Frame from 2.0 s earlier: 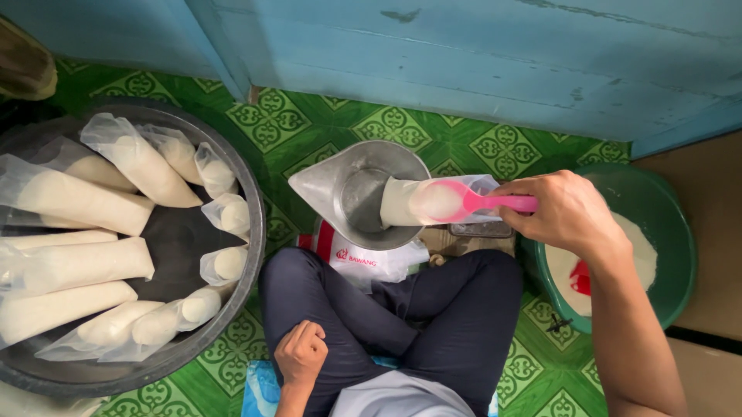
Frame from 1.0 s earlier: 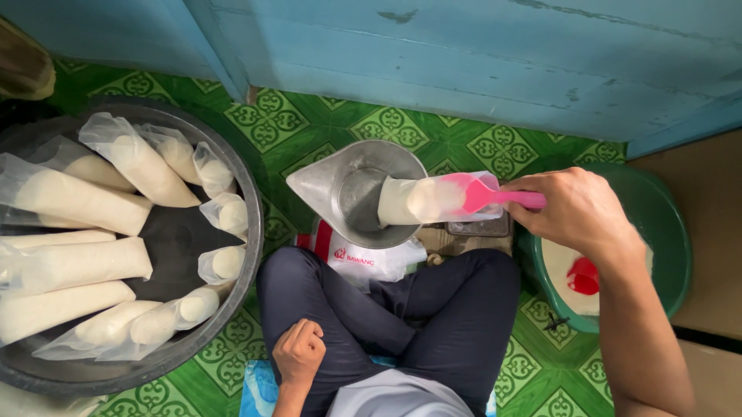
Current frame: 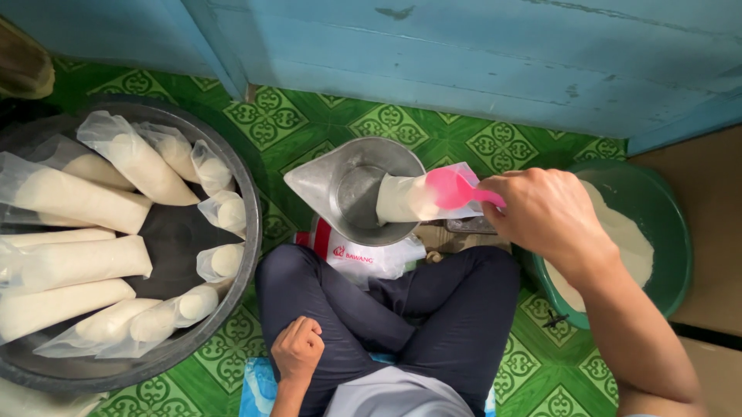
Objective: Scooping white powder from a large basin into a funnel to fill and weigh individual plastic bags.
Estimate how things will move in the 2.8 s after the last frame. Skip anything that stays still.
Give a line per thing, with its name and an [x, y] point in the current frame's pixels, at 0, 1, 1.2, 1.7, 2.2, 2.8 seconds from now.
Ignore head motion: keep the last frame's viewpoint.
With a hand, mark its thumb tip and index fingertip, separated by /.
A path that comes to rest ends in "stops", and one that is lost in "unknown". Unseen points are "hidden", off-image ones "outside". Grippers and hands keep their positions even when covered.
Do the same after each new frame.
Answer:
pink plastic spoon: [463, 191] [481, 199] [479, 200] [464, 205] [514, 200] [629, 207]
right hand: [491, 201]/[483, 186] [506, 214]/[494, 195] [501, 213]/[500, 213] [492, 220]/[497, 216] [540, 222]/[534, 199] [647, 238]/[653, 222]

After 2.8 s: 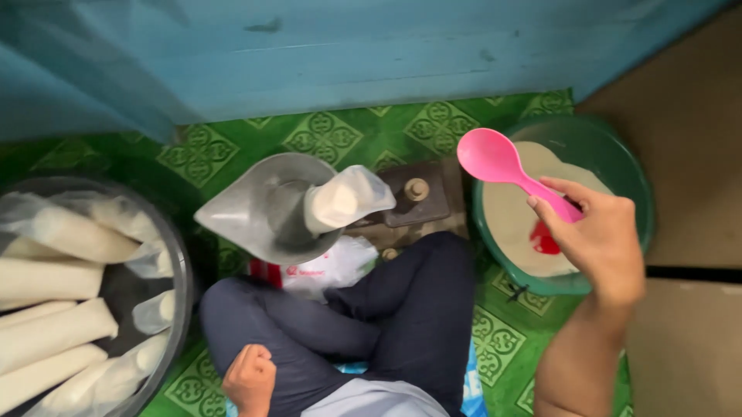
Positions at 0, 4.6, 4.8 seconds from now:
pink plastic spoon: [512, 171] [533, 221] [541, 217]
right hand: [533, 201]/[541, 182] [539, 242]/[540, 240] [553, 238]/[553, 234]

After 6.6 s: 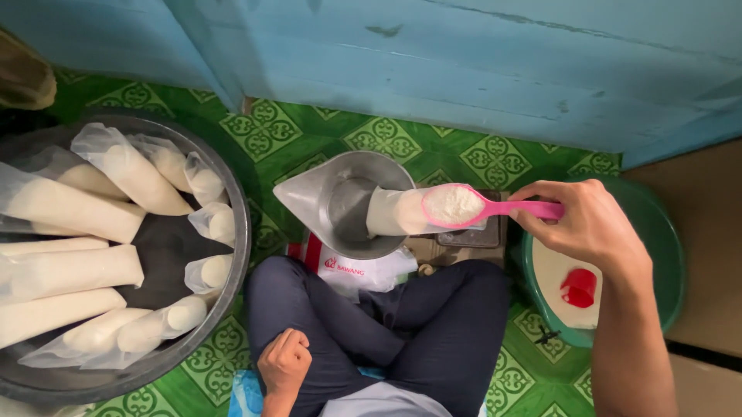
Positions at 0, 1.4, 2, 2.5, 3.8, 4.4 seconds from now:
pink plastic spoon: [487, 207] [461, 210] [469, 220] [472, 214] [462, 215] [602, 239]
right hand: [523, 213]/[515, 207] [491, 219]/[486, 204] [496, 225]/[494, 213] [502, 225]/[502, 207] [487, 232]/[482, 214] [630, 266]/[630, 254]

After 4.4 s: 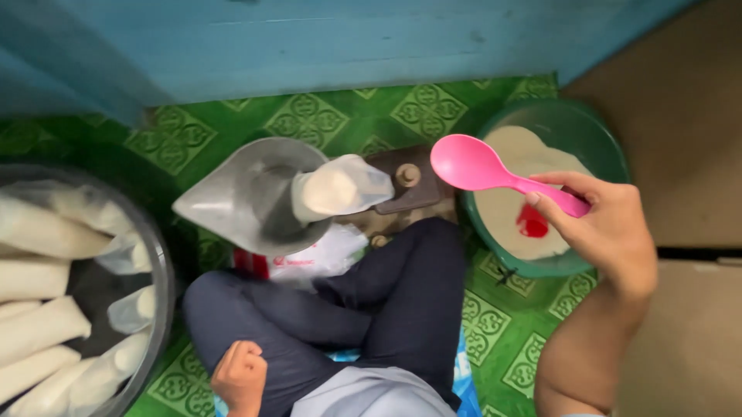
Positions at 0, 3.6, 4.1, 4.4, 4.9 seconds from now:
pink plastic spoon: [503, 175] [526, 210] [529, 209] [540, 201] [534, 171]
right hand: [532, 197]/[533, 184] [530, 231]/[531, 228] [529, 229]/[534, 226] [548, 223]/[550, 219] [563, 192]/[560, 187]

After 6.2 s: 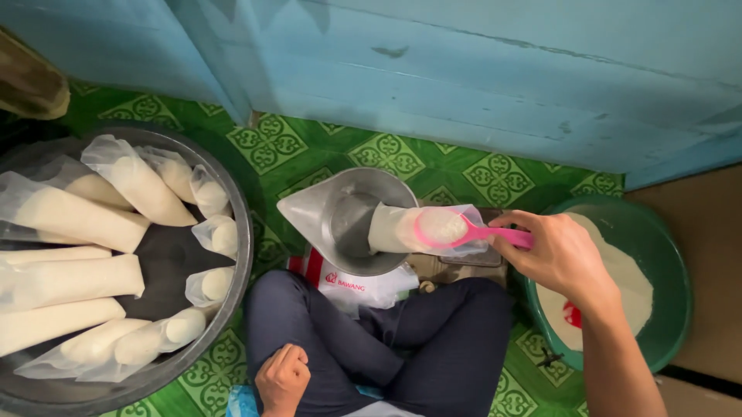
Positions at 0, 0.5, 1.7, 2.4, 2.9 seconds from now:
pink plastic spoon: [471, 232] [457, 230] [465, 239] [450, 232] [458, 231]
right hand: [500, 239]/[496, 231] [488, 237]/[482, 233] [498, 252]/[491, 232] [474, 241]/[475, 222] [483, 242]/[485, 230]

